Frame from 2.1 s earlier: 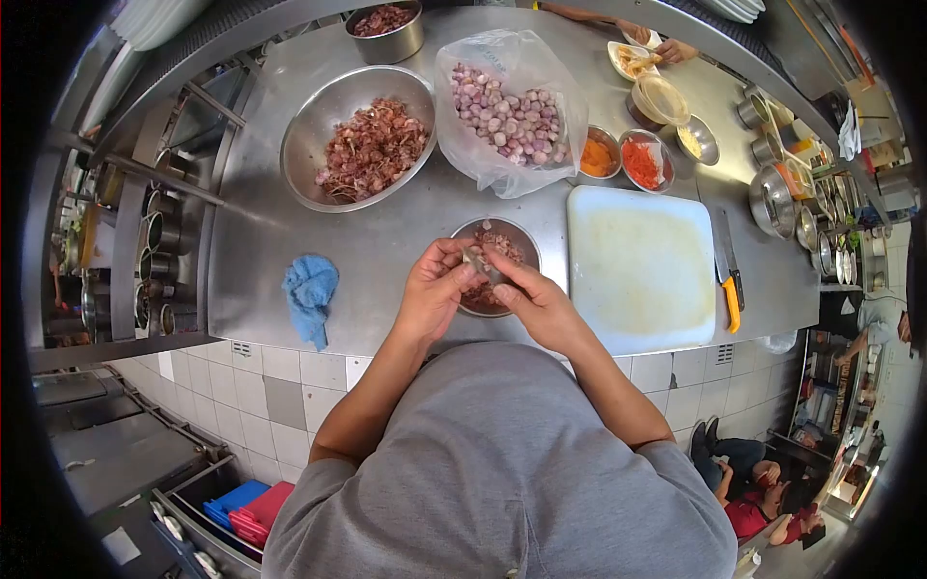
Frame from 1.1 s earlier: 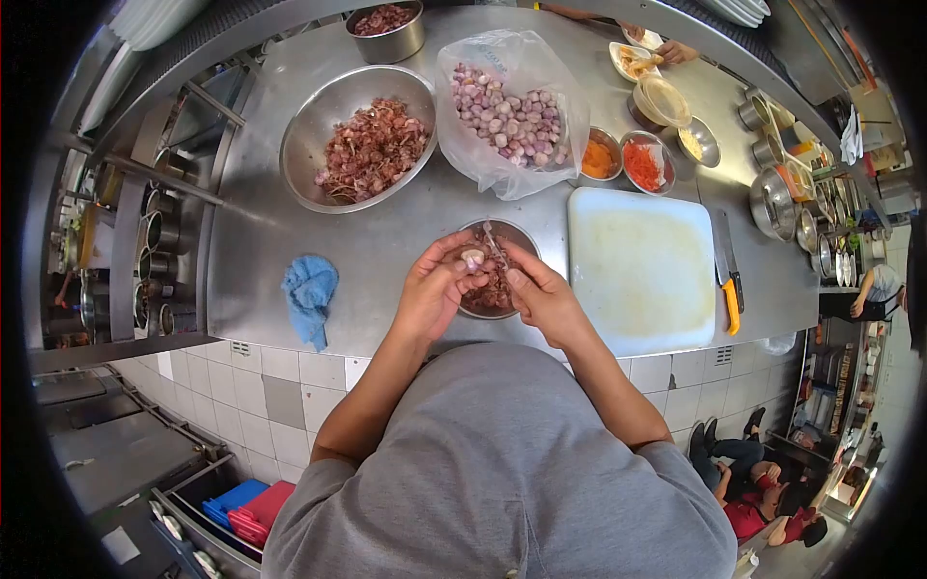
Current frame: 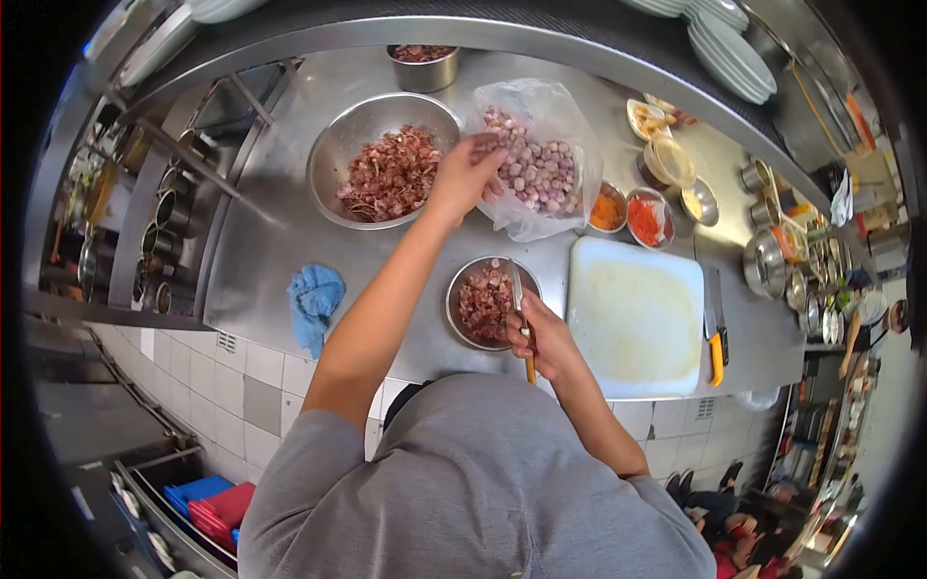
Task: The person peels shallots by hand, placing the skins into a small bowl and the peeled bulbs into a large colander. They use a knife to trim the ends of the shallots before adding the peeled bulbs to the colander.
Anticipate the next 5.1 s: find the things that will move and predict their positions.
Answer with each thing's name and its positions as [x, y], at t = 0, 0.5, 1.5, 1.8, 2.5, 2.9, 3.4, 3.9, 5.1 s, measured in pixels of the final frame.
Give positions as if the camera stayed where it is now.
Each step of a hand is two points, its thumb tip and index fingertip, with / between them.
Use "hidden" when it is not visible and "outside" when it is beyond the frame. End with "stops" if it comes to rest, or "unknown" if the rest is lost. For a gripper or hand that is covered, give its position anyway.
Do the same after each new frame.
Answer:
small paring knife with wooden handle: [523, 321] [533, 326] [514, 328] [492, 322] [519, 337] [514, 331] [519, 327] [524, 324] [518, 310]
left hand: [499, 151]/[497, 155] [478, 332]/[473, 323] [360, 162]/[364, 143] [339, 164]/[346, 152] [362, 172]/[359, 162] [342, 158]/[335, 153] [368, 186]/[365, 179] [376, 187]/[374, 172] [494, 273]/[498, 273]
right hand: [523, 303]/[509, 289] [528, 305]/[522, 290] [512, 315]/[507, 303] [487, 308]/[483, 298] [516, 330]/[512, 315] [509, 320]/[501, 307] [513, 322]/[505, 309] [515, 311]/[508, 297] [517, 322]/[526, 279]

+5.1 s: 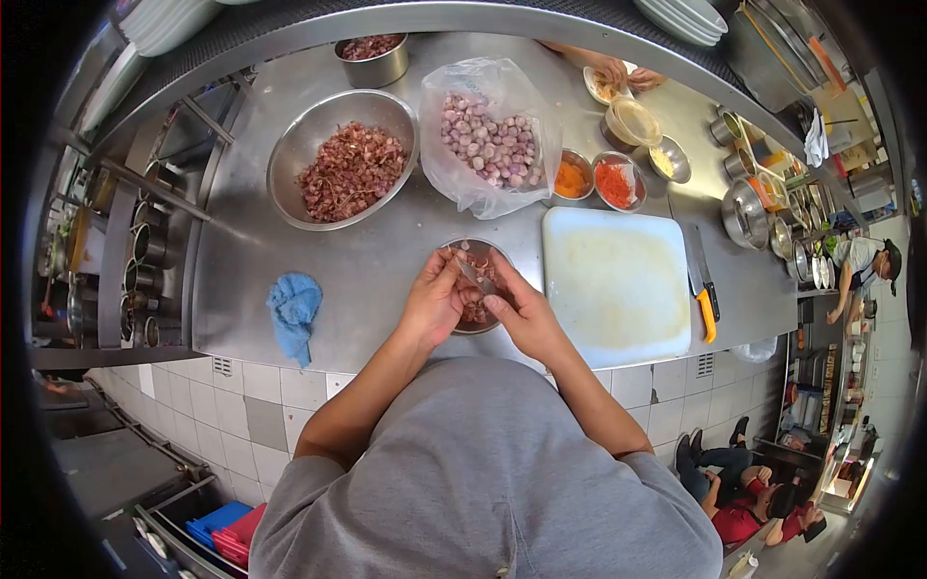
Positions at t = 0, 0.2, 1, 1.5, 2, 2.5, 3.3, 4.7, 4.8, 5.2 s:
small paring knife with wooden handle: [487, 288] [480, 294] [491, 285] [490, 283] [504, 295] [487, 292] [492, 290] [482, 290] stops
small shallot: [455, 261] [460, 266] [470, 274] [477, 285] [464, 267] [469, 271] [472, 273] [461, 273] stops
left hand: [458, 254]/[463, 254] [459, 253]/[464, 248] [472, 274]/[473, 259] [480, 284]/[481, 271] [459, 263]/[465, 251] [463, 268]/[460, 262] [473, 277]/[473, 262] [461, 273]/[459, 258] [460, 271]/[458, 258] [461, 273]/[463, 264]
right hand: [488, 300]/[491, 256] [485, 307]/[485, 261] [491, 296]/[493, 254] [490, 295]/[490, 268] [499, 281]/[490, 273] [489, 298]/[484, 259] [492, 291]/[482, 267] [488, 301]/[482, 268] stops

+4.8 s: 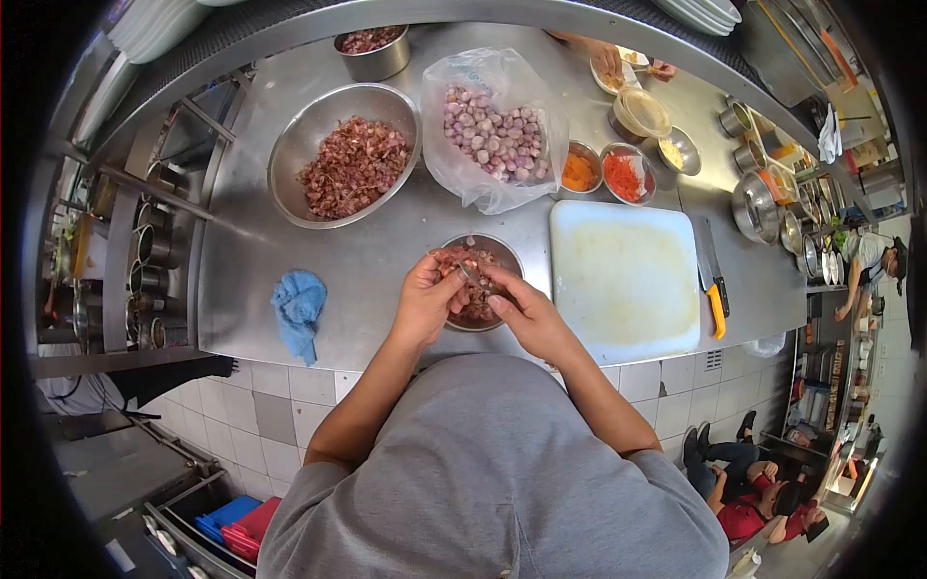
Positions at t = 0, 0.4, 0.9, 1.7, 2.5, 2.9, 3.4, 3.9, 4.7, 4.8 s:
small paring knife with wooden handle: [487, 289] [485, 292] [495, 286] [504, 301] [494, 289] [496, 290] [505, 290] [493, 290] stops
right hand: [493, 302]/[486, 270] [491, 305]/[486, 267] [496, 292]/[483, 270] [502, 285]/[485, 268] [495, 297]/[488, 263] [498, 288]/[486, 263] [503, 283]/[490, 259] [492, 296]/[486, 262] stops

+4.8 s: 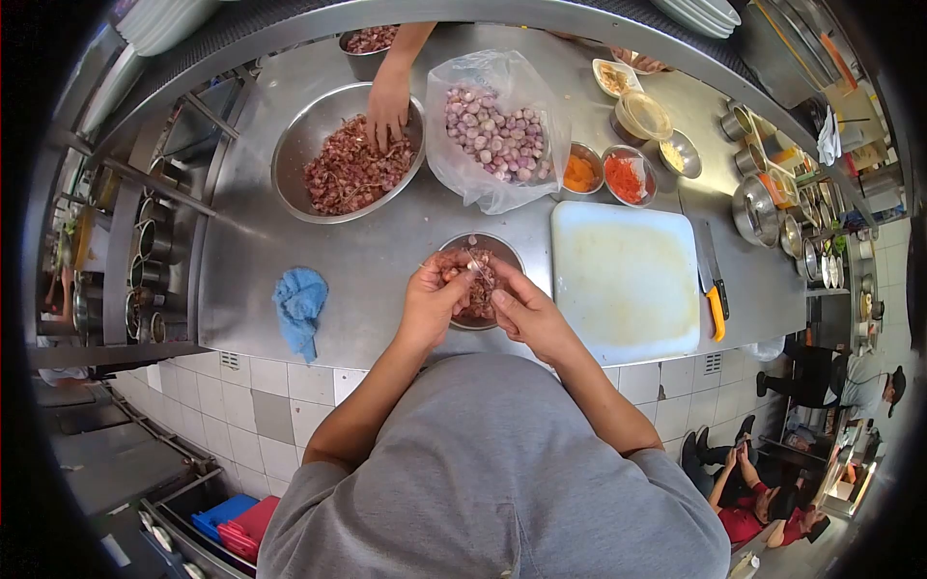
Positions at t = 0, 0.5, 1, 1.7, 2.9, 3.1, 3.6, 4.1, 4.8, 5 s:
small paring knife with wooden handle: [497, 289] [496, 282] [490, 289] [492, 289] [503, 301] [515, 302] [493, 278] [484, 286] [485, 289] [489, 280]
small shallot: [472, 268] [475, 267] [472, 272] [469, 265] [470, 158] hidden hidden hidden hidden hidden
small reddish shallot: hidden hidden hidden hidden hidden hidden [458, 255] [460, 262] [468, 279] [477, 277]
left hand: [471, 271]/[472, 257] [473, 274]/[473, 262] [471, 274]/[468, 263] [463, 267]/[470, 255] [466, 164]/[468, 157] [466, 131]/[463, 119] [448, 250]/[453, 233] [460, 262]/[463, 247] [472, 277]/[471, 267] [477, 281]/[477, 269]
right hand: [495, 295]/[488, 265] [499, 290]/[489, 265] [492, 297]/[488, 264] [493, 296]/[485, 264] [499, 283]/[485, 277] [512, 280]/[497, 272] [492, 287]/[486, 257] [490, 295]/[488, 253] [490, 299]/[488, 265] [494, 290]/[488, 268]

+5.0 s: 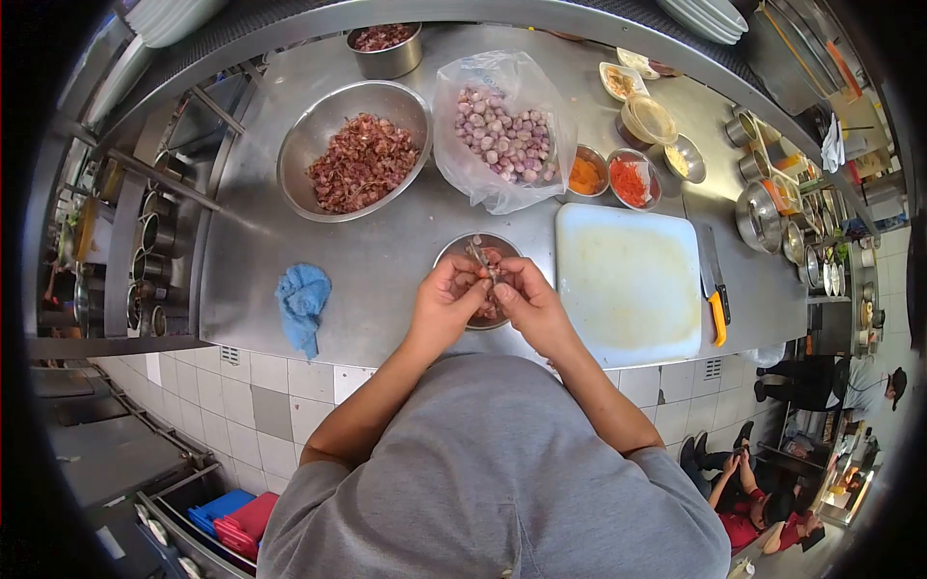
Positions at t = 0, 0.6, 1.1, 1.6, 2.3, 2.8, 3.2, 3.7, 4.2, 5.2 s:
small paring knife with wooden handle: [494, 279] [509, 292] [493, 286] [491, 292] [488, 277] [507, 286] [497, 284] [511, 294] [509, 293] [508, 284]
left hand: [482, 280]/[482, 268] [472, 264]/[477, 256] [468, 268]/[481, 253] [469, 267]/[474, 256] [480, 272]/[486, 262] [479, 272]/[480, 262] [476, 274]/[472, 266] [474, 267]/[476, 258] [482, 273]/[482, 271] [486, 283]/[489, 285]
right hand: [499, 289]/[493, 268] [505, 278]/[494, 268] [498, 294]/[496, 250] [494, 301]/[497, 252] [495, 289]/[494, 258] [507, 271]/[494, 272] [500, 289]/[487, 262] [514, 275]/[495, 260] [508, 279]/[493, 264] [505, 285]/[491, 274]

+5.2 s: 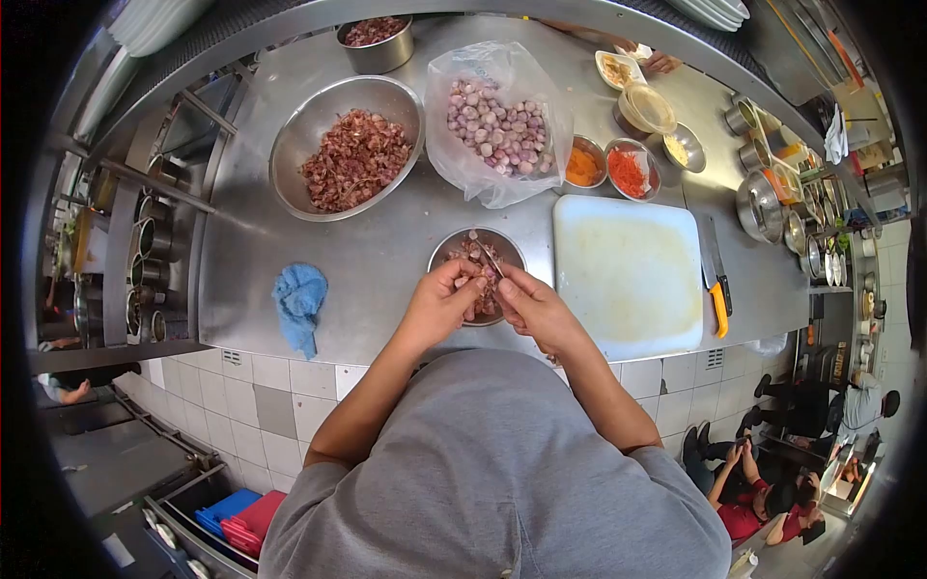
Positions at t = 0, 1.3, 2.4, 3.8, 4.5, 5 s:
small paring knife with wooden handle: [504, 281] [512, 282] [517, 265] [487, 275] [497, 271] [481, 281]
small reddish shallot: [484, 275] [477, 281] [488, 278] [482, 273] [471, 261] [465, 261]
left hand: [482, 281]/[485, 282] [483, 285]/[486, 284] [485, 282]/[486, 278] [474, 276]/[479, 268] [468, 271]/[471, 257] [460, 263]/[463, 250]
right hand: [501, 283]/[487, 271] [482, 283]/[487, 268] [497, 265]/[493, 270] [490, 284]/[487, 266] [497, 275]/[486, 262] [483, 291]/[477, 253]

